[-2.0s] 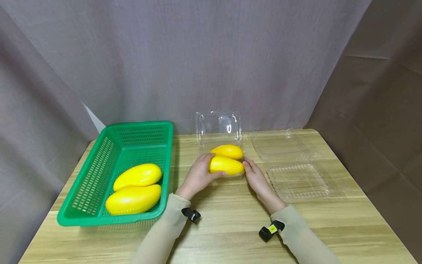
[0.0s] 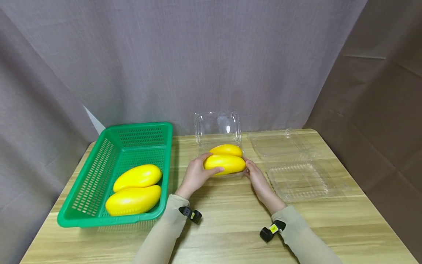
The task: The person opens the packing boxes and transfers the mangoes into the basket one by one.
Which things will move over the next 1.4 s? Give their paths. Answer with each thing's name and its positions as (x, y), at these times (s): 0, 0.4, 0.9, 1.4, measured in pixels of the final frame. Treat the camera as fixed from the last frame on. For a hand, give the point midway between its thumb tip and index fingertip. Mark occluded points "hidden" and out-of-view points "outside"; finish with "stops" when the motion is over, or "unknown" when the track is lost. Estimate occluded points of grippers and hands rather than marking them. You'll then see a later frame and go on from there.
large yellow mango: (224, 164) (223, 158) (230, 149) (244, 123)
left hand: (224, 159) (222, 155) (230, 147) (239, 124)

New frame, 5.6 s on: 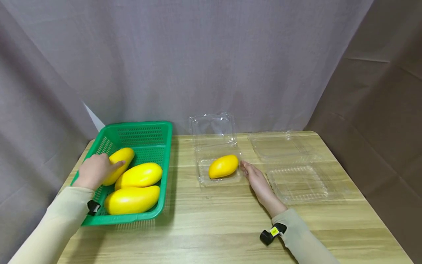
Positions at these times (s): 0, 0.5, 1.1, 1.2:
left hand: (126, 167) (122, 162) (131, 150) (135, 145)

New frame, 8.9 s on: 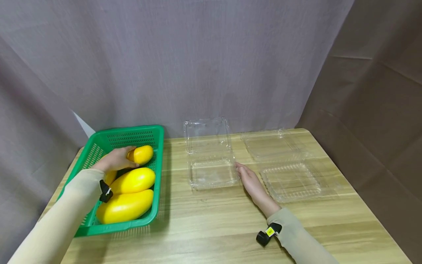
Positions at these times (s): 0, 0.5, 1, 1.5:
left hand: (146, 155) (145, 155) (147, 157) (144, 143)

